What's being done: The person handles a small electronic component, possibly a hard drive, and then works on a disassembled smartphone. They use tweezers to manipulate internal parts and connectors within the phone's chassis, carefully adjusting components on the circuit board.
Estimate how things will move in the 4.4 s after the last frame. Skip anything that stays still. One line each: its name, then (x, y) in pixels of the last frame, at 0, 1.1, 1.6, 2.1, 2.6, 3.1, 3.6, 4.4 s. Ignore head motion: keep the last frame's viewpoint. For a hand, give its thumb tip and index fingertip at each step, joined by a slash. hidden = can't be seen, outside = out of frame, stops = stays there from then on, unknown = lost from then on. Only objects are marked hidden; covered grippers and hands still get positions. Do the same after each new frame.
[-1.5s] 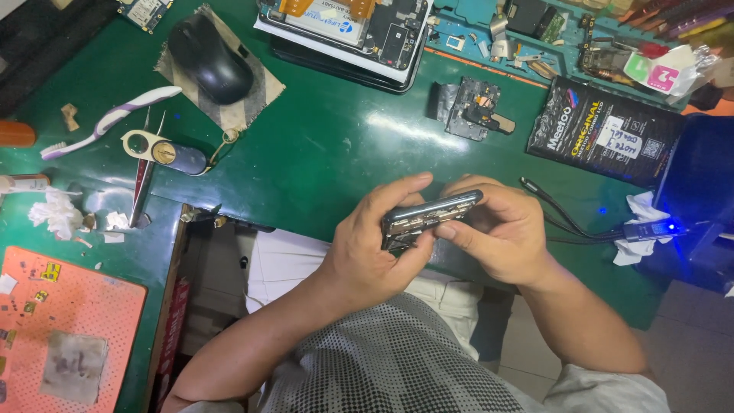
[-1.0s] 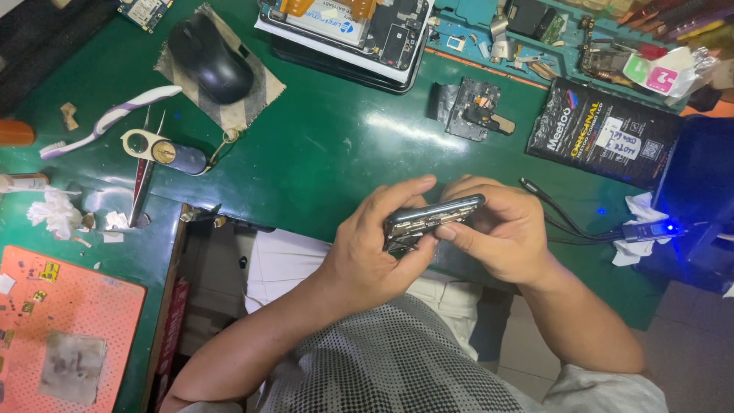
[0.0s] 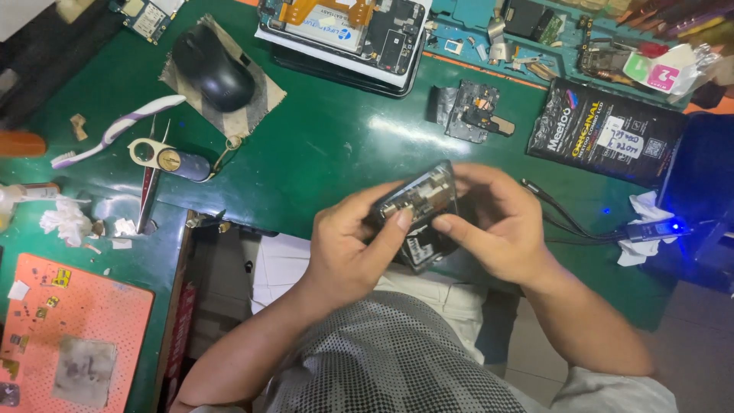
opened smartphone with labelled battery: (420, 213) (419, 192) (415, 195) (415, 197) (416, 198) (408, 218) (399, 240) (407, 251)
left hand: (405, 216)/(412, 186) (390, 205)/(367, 136) (402, 218)/(369, 141) (403, 223)/(372, 146) (401, 226)/(372, 146) (396, 240)/(393, 195) (366, 224)/(384, 231) (391, 260)/(393, 244)
right hand: (441, 225)/(450, 187) (417, 238)/(426, 205) (411, 238)/(417, 203) (408, 234)/(412, 206) (409, 241)/(410, 206) (416, 263)/(423, 208) (415, 280)/(420, 220) (432, 289)/(421, 213)

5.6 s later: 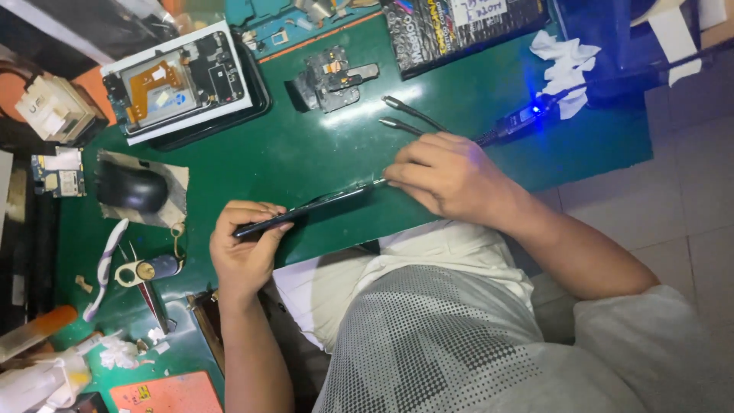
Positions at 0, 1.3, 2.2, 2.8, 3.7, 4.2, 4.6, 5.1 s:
opened smartphone with labelled battery: (305, 211) (303, 221) (303, 223) (307, 226) (295, 240) (299, 238) (294, 244) (303, 235)
black multi-head charging cable with USB meter: (476, 143) (451, 152) (451, 153) (452, 151) (402, 164) (417, 159) (404, 167) (433, 155)
left hand: (290, 222)/(268, 220) (288, 229)/(271, 231) (285, 234)/(270, 235) (290, 238)/(276, 238) (253, 246)/(265, 236) (253, 253)/(267, 239) (256, 259)/(269, 244) (259, 252)/(269, 239)
right hand: (390, 178)/(391, 179) (366, 207)/(364, 193) (360, 207)/(359, 187) (365, 212)/(365, 195) (348, 207)/(354, 219) (361, 201)/(369, 214) (350, 208)/(337, 209) (364, 209)/(372, 195)

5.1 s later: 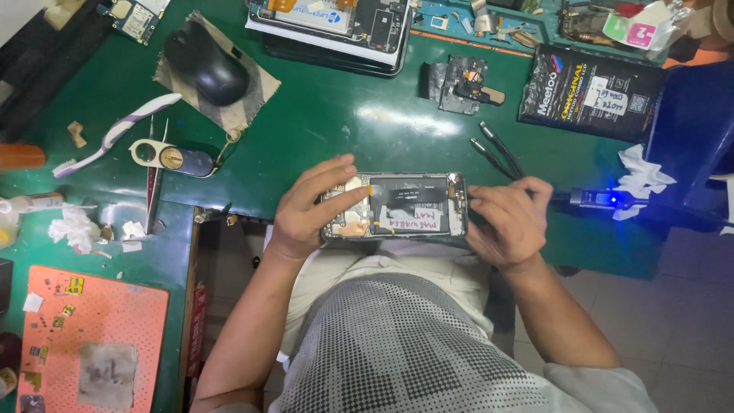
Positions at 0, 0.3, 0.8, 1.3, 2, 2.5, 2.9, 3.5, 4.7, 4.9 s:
opened smartphone with labelled battery: (393, 206) (406, 205) (410, 212) (408, 212) (396, 207) (409, 216) (408, 217) (408, 219) stops
black multi-head charging cable with USB meter: (548, 196) (552, 197) (559, 198) (557, 207) (578, 205) (563, 209) (568, 213) (566, 216) (577, 222) (577, 222)
left hand: (355, 202)/(367, 194) (374, 227)/(384, 192) (433, 245)/(460, 211) (436, 245)/(456, 221) (429, 238)/(449, 216) (444, 248)/(462, 228) (445, 244)/(468, 225) (445, 245)/(470, 226) (453, 244)/(461, 235) (450, 242)/(463, 233)
right hand: (452, 211)/(470, 203) (468, 209)/(475, 204) (470, 222)/(484, 215) (484, 221)/(482, 213) (515, 221)/(514, 211) (490, 232)/(491, 220) (491, 233)/(492, 223) (489, 234)/(489, 228) (479, 218)/(472, 216) (476, 214)/(473, 212)

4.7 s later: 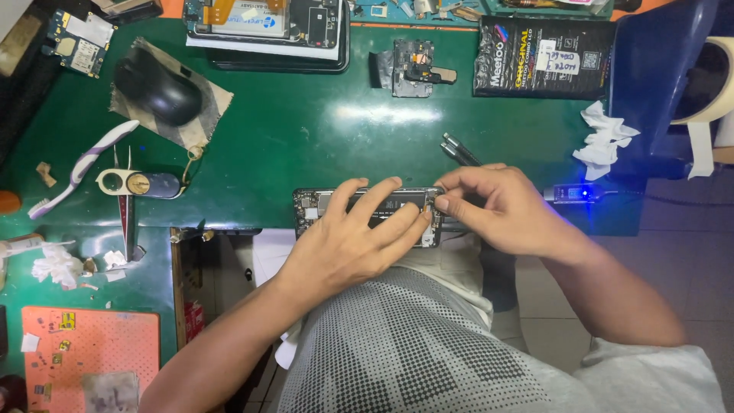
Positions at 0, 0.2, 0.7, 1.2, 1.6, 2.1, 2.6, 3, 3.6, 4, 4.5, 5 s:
opened smartphone with labelled battery: (368, 217) (366, 217) (367, 218) (368, 214) (371, 212) (391, 209) (413, 204) (404, 177) (419, 176) (411, 172) (417, 191) (416, 198)
black multi-head charging cable with USB meter: (539, 194) (539, 194) (539, 194) (539, 194) (539, 194) (557, 196) (565, 196) (563, 190) (572, 199) (559, 197) (566, 194) (568, 198)
left hand: (412, 231)/(419, 221) (409, 230)/(420, 219) (404, 219)/(430, 212) (406, 216)/(433, 210) (410, 222)/(439, 207) (404, 245)/(432, 204) (387, 274)/(409, 171) (372, 177)/(379, 170) (379, 171)/(377, 154) (379, 173)/(380, 163) (371, 217)/(382, 211) (369, 227)/(384, 207)
right hand: (439, 202)/(433, 201) (436, 198)/(433, 197) (436, 196)/(430, 199) (445, 189)/(434, 192) (438, 194)/(435, 184) (459, 215)/(444, 213) (481, 214)/(469, 215) (476, 196)/(475, 181) (467, 189)/(475, 177) (469, 174)/(472, 167) (479, 195)/(477, 189) (466, 199)/(476, 191)

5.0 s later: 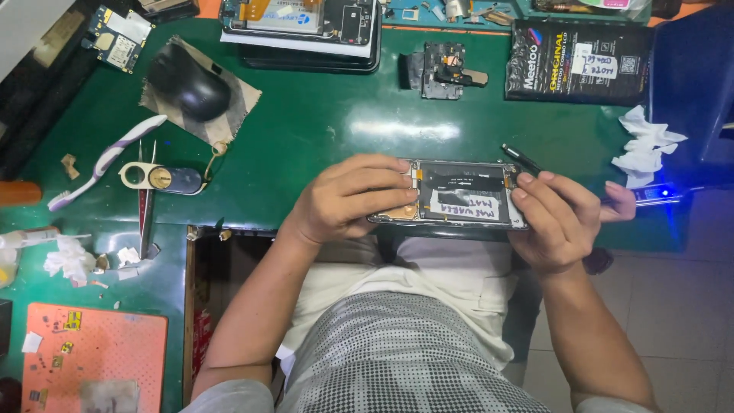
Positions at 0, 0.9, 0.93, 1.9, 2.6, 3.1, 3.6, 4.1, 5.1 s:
opened smartphone with labelled battery: (447, 193) (447, 197) (446, 197) (448, 205) (437, 168) (437, 169) (436, 171) (439, 174) (408, 203)
black multi-head charging cable with USB meter: (608, 201) (605, 201) (607, 202) (619, 206) (590, 204) (596, 202) (596, 202) (598, 204) (571, 213)
left hand: (400, 219)/(414, 201) (378, 230)/(412, 203) (386, 227)/(413, 202) (405, 206)/(419, 193) (394, 184)/(398, 148) (389, 185)/(385, 129) (392, 185)/(388, 121) (396, 184)/(394, 119) (363, 239)/(371, 200)
right hand: (500, 196)/(511, 189) (517, 201)/(510, 195) (508, 201)/(509, 193) (521, 203)/(509, 200) (489, 181)/(516, 142) (486, 181)/(511, 144) (485, 183)/(512, 145) (488, 184)/(521, 148) (454, 238)/(455, 225)

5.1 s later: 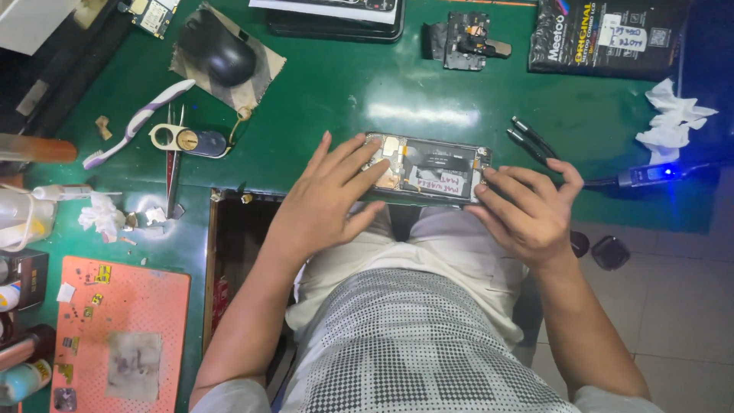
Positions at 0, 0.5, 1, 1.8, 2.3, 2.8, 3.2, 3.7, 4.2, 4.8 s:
black multi-head charging cable with USB meter: (591, 184) (583, 180) (583, 182) (611, 184) (613, 186) (611, 180) (624, 174) (621, 191) (625, 193) (614, 193)
left hand: (380, 205)/(390, 165) (403, 212)/(400, 172) (420, 207)/(399, 152) (479, 232)/(481, 176) (480, 231)/(485, 183) (473, 211)/(483, 180) (472, 209)/(480, 181) (472, 209)/(482, 179) stops
right hand: (471, 204)/(473, 192) (471, 205)/(471, 193) (471, 206)/(471, 194) (503, 189)/(506, 179) (500, 185)/(505, 179) (501, 181)/(508, 172) (514, 180)/(520, 169) (521, 188)/(523, 179) (516, 186)/(520, 179) (506, 180)/(509, 174)

